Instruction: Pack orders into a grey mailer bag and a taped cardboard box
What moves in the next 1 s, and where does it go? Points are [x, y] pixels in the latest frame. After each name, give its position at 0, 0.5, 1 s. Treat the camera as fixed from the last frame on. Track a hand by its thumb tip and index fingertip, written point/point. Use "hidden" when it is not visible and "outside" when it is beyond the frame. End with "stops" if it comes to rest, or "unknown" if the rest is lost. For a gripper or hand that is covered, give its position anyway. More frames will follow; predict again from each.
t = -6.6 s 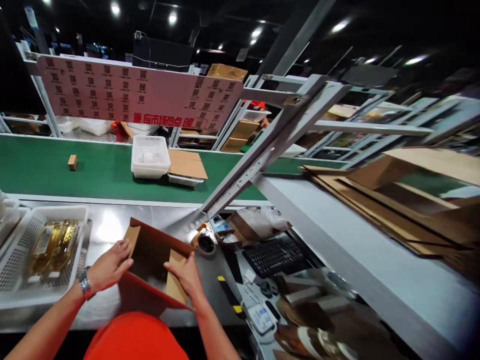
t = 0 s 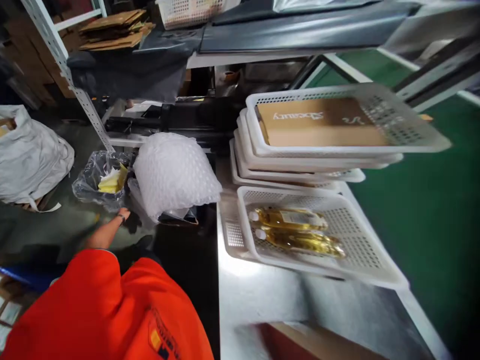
piece of bubble wrap: [139, 205] [131, 196] [140, 203]

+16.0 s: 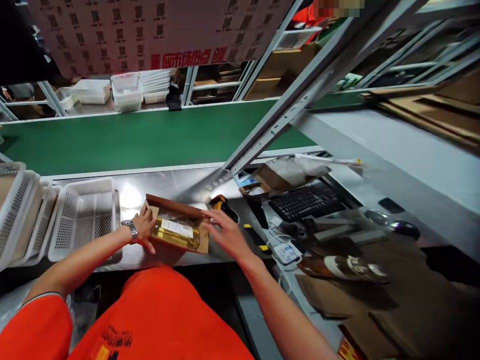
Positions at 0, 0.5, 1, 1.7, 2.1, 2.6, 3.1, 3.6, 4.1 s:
left hand: [156, 256]/[156, 221] [163, 246]/[157, 223] [167, 226]/[159, 209] [167, 233]/[170, 217] [172, 247]/[171, 218] [167, 243]/[171, 222] [170, 249]/[172, 229] [161, 246]/[170, 232] [159, 241]/[169, 233]
right hand: [199, 226]/[196, 214] [183, 230]/[189, 216] unknown

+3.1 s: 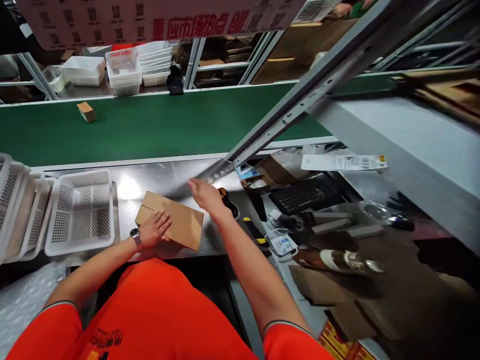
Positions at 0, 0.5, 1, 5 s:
brown cardboard box: [170, 221] [170, 225] [172, 226] [182, 219]
yellow tape dispenser: [229, 205] [229, 205] hidden [252, 250]
left hand: [170, 243]/[172, 223] [161, 241]/[170, 226] [159, 236]/[169, 228] [160, 207]/[156, 205]
right hand: [186, 185]/[187, 186] [206, 206]/[207, 201] unknown

